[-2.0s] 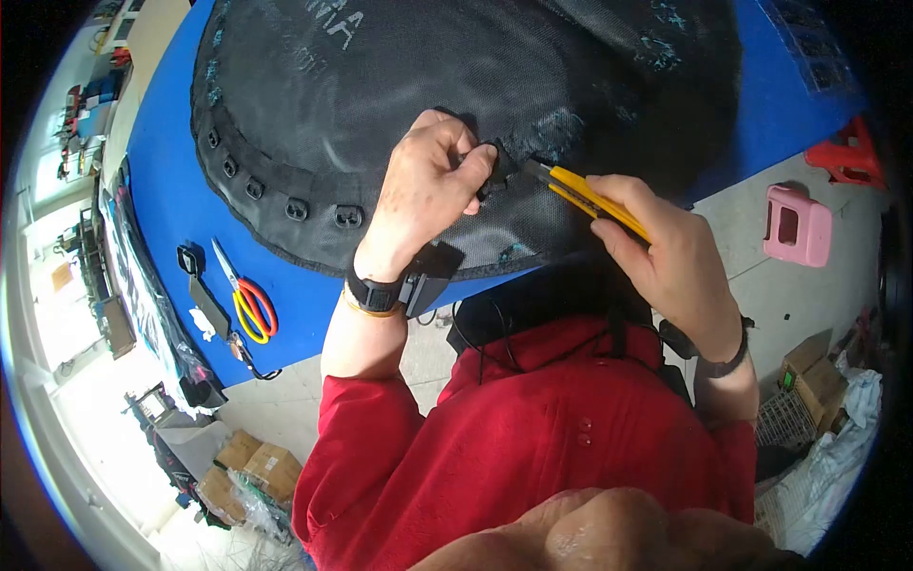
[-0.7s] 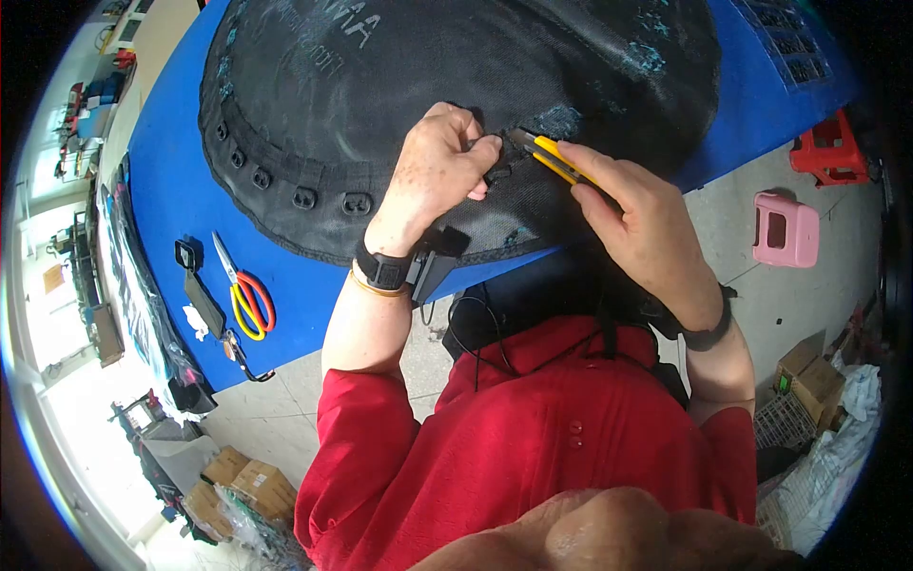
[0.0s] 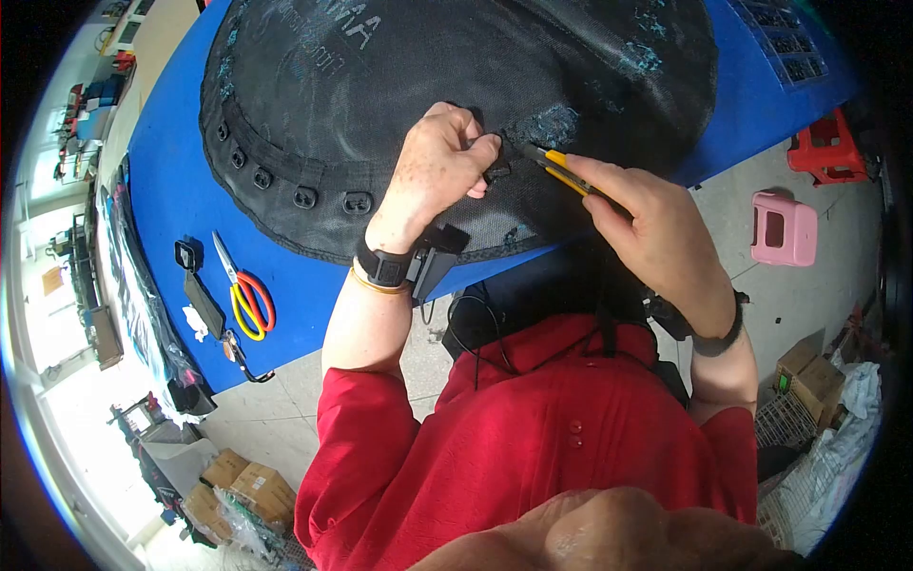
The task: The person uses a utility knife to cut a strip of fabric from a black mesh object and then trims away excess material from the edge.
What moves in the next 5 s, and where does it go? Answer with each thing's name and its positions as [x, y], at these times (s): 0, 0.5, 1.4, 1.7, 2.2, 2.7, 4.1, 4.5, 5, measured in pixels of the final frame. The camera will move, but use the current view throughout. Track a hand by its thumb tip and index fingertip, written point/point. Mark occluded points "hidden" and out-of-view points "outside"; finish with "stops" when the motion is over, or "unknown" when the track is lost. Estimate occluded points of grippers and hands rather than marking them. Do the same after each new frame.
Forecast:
yellow utility knife: [573, 176] [583, 186] [560, 160] [565, 169] [579, 187] [580, 176] [571, 170] [562, 165] [570, 177]
right hand: [594, 200]/[576, 161] [600, 205]/[588, 166] [573, 179]/[559, 141] [584, 190]/[567, 152] [598, 212]/[582, 174] [595, 200]/[584, 162] [590, 192]/[576, 154] [581, 187]/[567, 150] [590, 202]/[574, 164]

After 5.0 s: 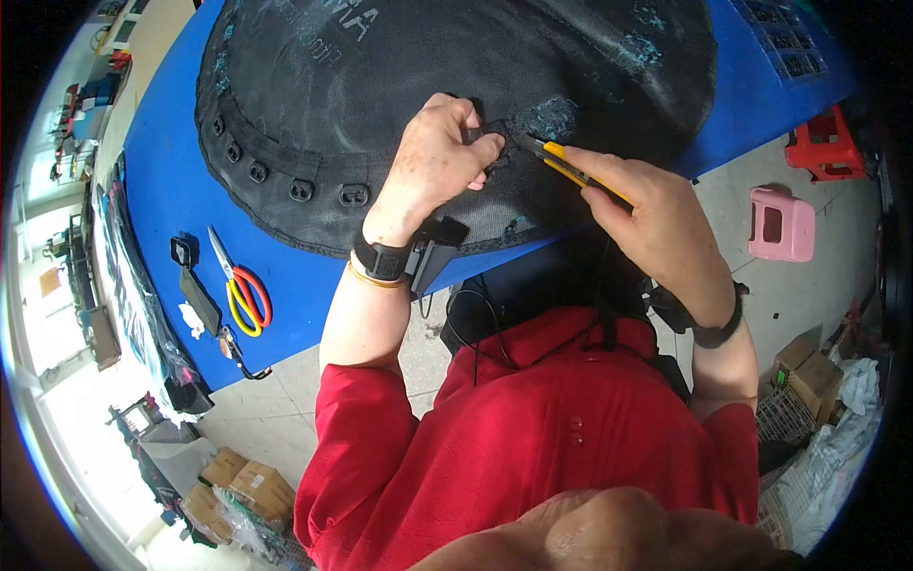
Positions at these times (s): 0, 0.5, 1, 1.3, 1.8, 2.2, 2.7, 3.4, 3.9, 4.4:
yellow utility knife: [571, 167] [580, 182] [572, 155] [564, 154] [577, 177] [582, 185] [585, 190] [576, 180] [557, 149] [559, 162]
right hand: [591, 191]/[575, 154] [598, 205]/[581, 166] [584, 176]/[572, 136] [578, 176]/[564, 138] [593, 197]/[577, 160] [599, 207]/[584, 169] [598, 211]/[589, 178] [588, 201]/[577, 156] [569, 174]/[553, 128] [575, 187]/[556, 146]

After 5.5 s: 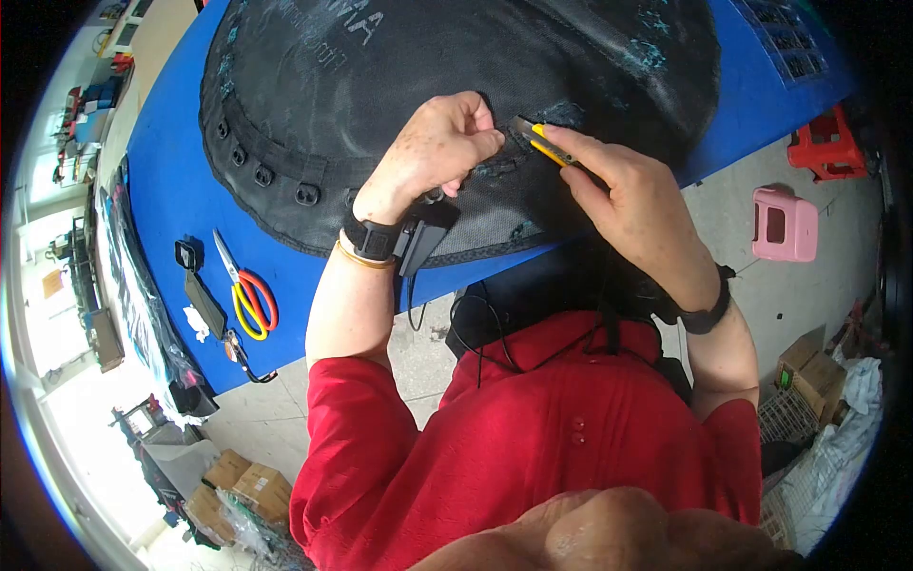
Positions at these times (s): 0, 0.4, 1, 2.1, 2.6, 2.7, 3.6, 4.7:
yellow utility knife: [561, 151] [564, 159] [584, 190] [576, 183] [580, 197] [581, 197] [572, 176] [572, 180]
right hand: [571, 172]/[553, 133] [574, 178]/[556, 141] [599, 211]/[582, 171] [589, 205]/[574, 162] [593, 219]/[578, 177] [594, 219]/[579, 177] [583, 196]/[566, 154] [582, 199]/[572, 156]

